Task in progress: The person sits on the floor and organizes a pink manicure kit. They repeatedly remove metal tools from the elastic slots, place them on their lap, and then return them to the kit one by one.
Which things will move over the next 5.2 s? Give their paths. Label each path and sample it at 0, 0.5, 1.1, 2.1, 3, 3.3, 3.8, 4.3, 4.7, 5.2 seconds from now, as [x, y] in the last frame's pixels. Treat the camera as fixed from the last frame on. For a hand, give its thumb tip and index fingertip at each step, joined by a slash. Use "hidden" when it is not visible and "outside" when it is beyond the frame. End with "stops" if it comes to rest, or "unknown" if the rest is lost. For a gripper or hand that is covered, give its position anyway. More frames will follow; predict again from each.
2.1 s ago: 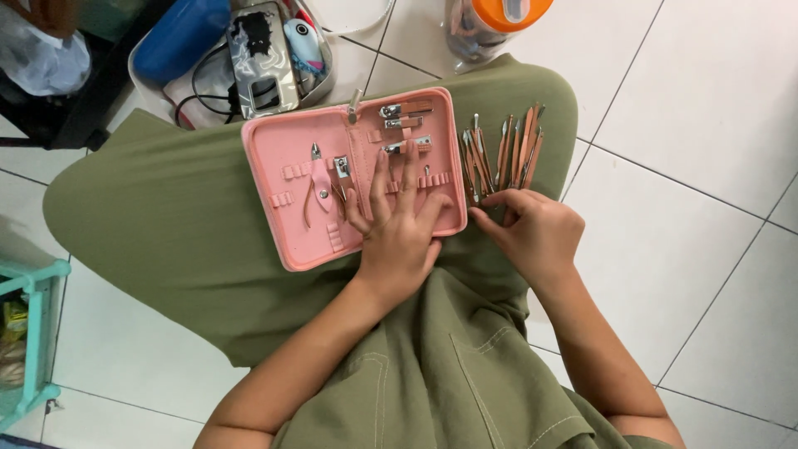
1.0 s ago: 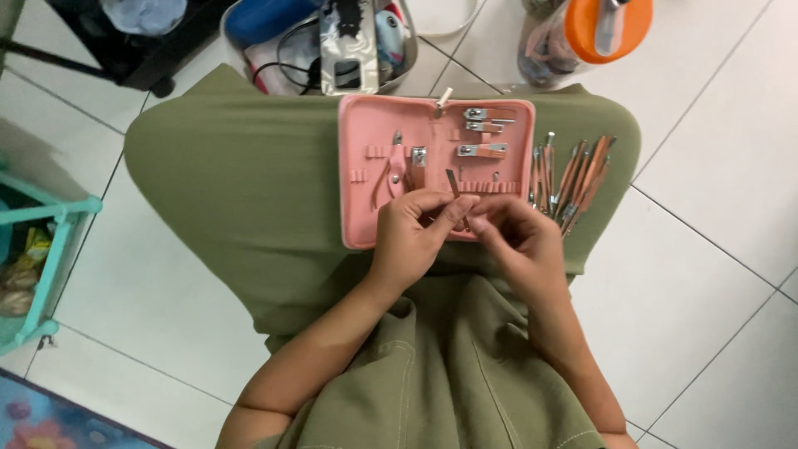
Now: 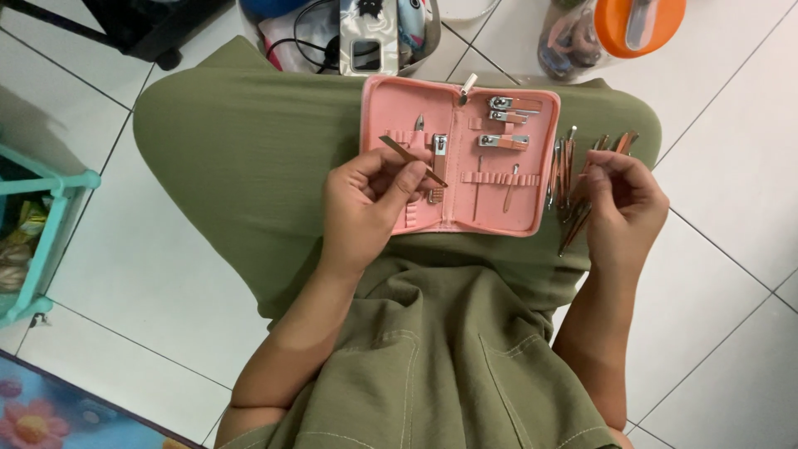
rose-gold flat-blade manicure tool: [414, 162] [462, 193] [470, 205] [480, 206] [438, 198] [442, 187] [458, 217] [454, 220] [452, 219] [451, 208]
left hand: [419, 165]/[425, 161] [467, 199]/[469, 197] [471, 212]/[471, 203] [398, 228]/[381, 166] [394, 220]/[394, 187] [390, 216]/[395, 202] [415, 227]/[408, 199] [416, 229]/[407, 199] [416, 229]/[401, 209] [417, 230]/[396, 217]
right hand: [595, 166]/[592, 158] [595, 160]/[600, 143] [488, 219]/[488, 206] [488, 220]/[487, 208] [440, 201]/[442, 188] [427, 205]/[425, 183] [482, 220]/[469, 211] [476, 222]/[465, 210] [471, 220]/[461, 209] [469, 211]/[463, 198]

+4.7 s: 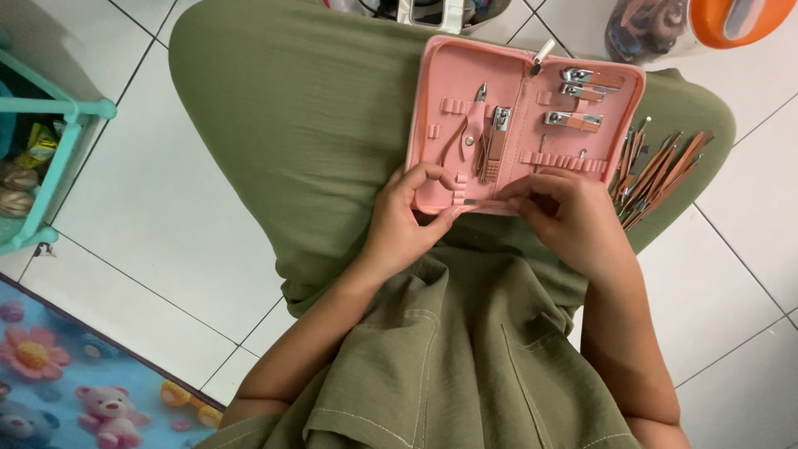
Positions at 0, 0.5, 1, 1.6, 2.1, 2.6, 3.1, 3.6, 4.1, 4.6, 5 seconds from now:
rose-gold flat-blade manicure tool: [496, 202] [498, 190] [498, 199] [499, 198] [498, 195] [496, 193] [494, 193] [482, 192] [459, 194] [458, 194] [447, 192]
left hand: [456, 207]/[446, 184] [457, 209]/[439, 191] [455, 206]/[441, 184] [459, 209]/[450, 159] [456, 210]/[451, 157] [456, 208]/[449, 156] [455, 207]/[447, 156] [454, 206]/[445, 154] [454, 205]/[447, 148] [452, 205]/[447, 147] [436, 197]/[445, 145]
right hand: [517, 206]/[508, 192] [518, 196]/[514, 181] [518, 208]/[511, 192] [525, 200]/[517, 188] [524, 196]/[518, 188] [517, 193]/[518, 181] [515, 198]/[511, 184] [505, 199]/[495, 183] [481, 198]/[474, 186] [488, 199]/[490, 188] [481, 201]/[484, 188]

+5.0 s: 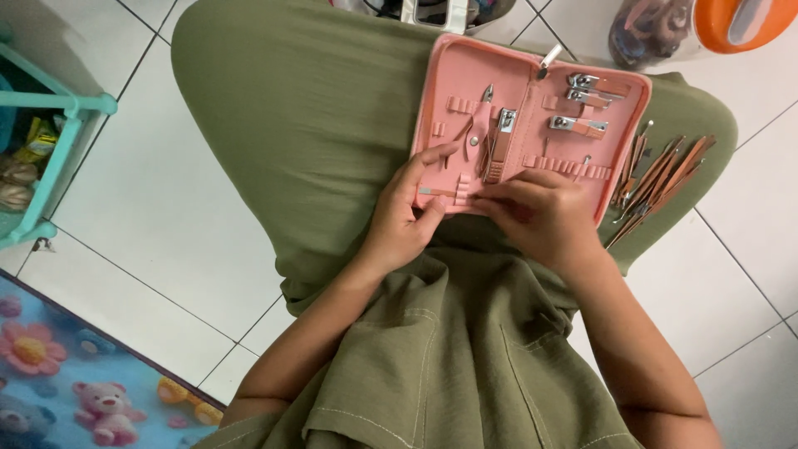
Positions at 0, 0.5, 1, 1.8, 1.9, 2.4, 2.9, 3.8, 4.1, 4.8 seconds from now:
pink manicure case: [527, 128] [531, 130] [526, 130] [520, 141] stops
left hand: [440, 198]/[450, 146] [442, 197]/[452, 148] [442, 194]/[449, 148] [451, 191]/[442, 126] [453, 192]/[447, 127] [457, 188]/[447, 118] [454, 188]/[449, 117] [452, 188]/[444, 119] [451, 189]/[443, 119] [453, 193]/[445, 125]
right hand: [485, 202]/[488, 189] [480, 201]/[487, 193] [486, 203]/[491, 191] [699, 192]/[712, 179] [685, 192]/[706, 181] [647, 188]/[673, 184] [690, 182]/[707, 177] [640, 195]/[659, 182] [652, 192]/[667, 187] [650, 184]/[661, 183]

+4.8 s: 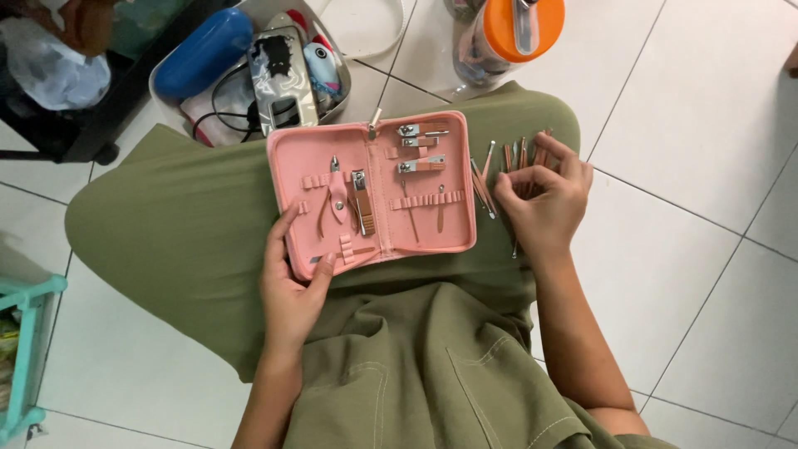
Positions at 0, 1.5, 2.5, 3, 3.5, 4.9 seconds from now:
rose-gold slim pointed manicure tool: hidden [402, 240] [377, 273] [390, 249] [449, 190] [383, 257]
left hand: [333, 254]/[298, 205] [353, 262]/[321, 233] [354, 261]/[298, 225] [352, 264]/[297, 225] stops
right hand: [504, 180]/[510, 176] [415, 240]/[404, 231] [385, 266]/[380, 260] [408, 250]/[399, 240] [460, 202]/[460, 196] [399, 261]/[384, 252]

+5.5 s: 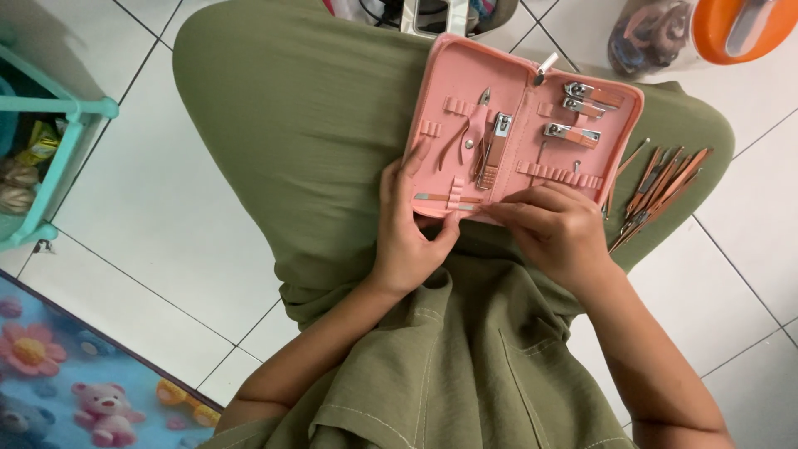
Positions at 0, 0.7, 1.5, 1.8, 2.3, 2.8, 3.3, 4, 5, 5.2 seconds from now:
rose-gold slim pointed manicure tool: [483, 210] [475, 207] [471, 209] [468, 210] [448, 207] [444, 208] [448, 209] [447, 206] [445, 204] [456, 212]
left hand: [453, 214]/[422, 141] [451, 213]/[423, 139] [452, 213]/[423, 141] [452, 213]/[423, 141] [450, 211]/[417, 142] [450, 213]/[416, 143] [447, 214]/[419, 147] [425, 200]/[421, 143] [432, 203]/[419, 143] [436, 206]/[426, 148]
right hand: [513, 221]/[492, 207] [505, 211]/[507, 204] [520, 211]/[520, 200] [521, 216]/[506, 204] [490, 220]/[475, 205] [470, 208]/[477, 200] [481, 212]/[485, 197] [479, 223]/[467, 209] [478, 220]/[481, 213] [482, 224]/[482, 216]

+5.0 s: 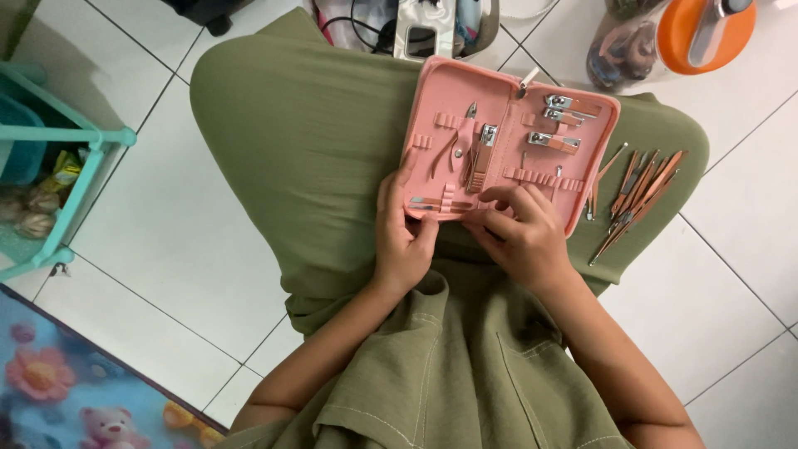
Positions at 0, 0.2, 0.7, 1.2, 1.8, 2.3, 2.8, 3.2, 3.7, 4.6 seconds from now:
rose-gold thin manicure pick: hidden hidden hidden hidden hidden [639, 225] [527, 201] [505, 214] stops
left hand: [428, 209]/[413, 154] [431, 212]/[420, 158] [445, 193]/[447, 136] [602, 254]/[653, 198] [600, 252]/[644, 205] [642, 227]/[654, 191] [514, 204]/[514, 191] [443, 209]/[451, 178] [453, 213]/[463, 164] [452, 219]/[458, 163]
right hand: [472, 224]/[473, 217] [475, 227]/[474, 218] [571, 216]/[573, 201] [682, 212]/[692, 203] [672, 206]/[684, 197] [670, 234]/[676, 226] [536, 217]/[538, 197] [519, 221]/[520, 209] [513, 222]/[510, 209] [509, 215]/[512, 204]

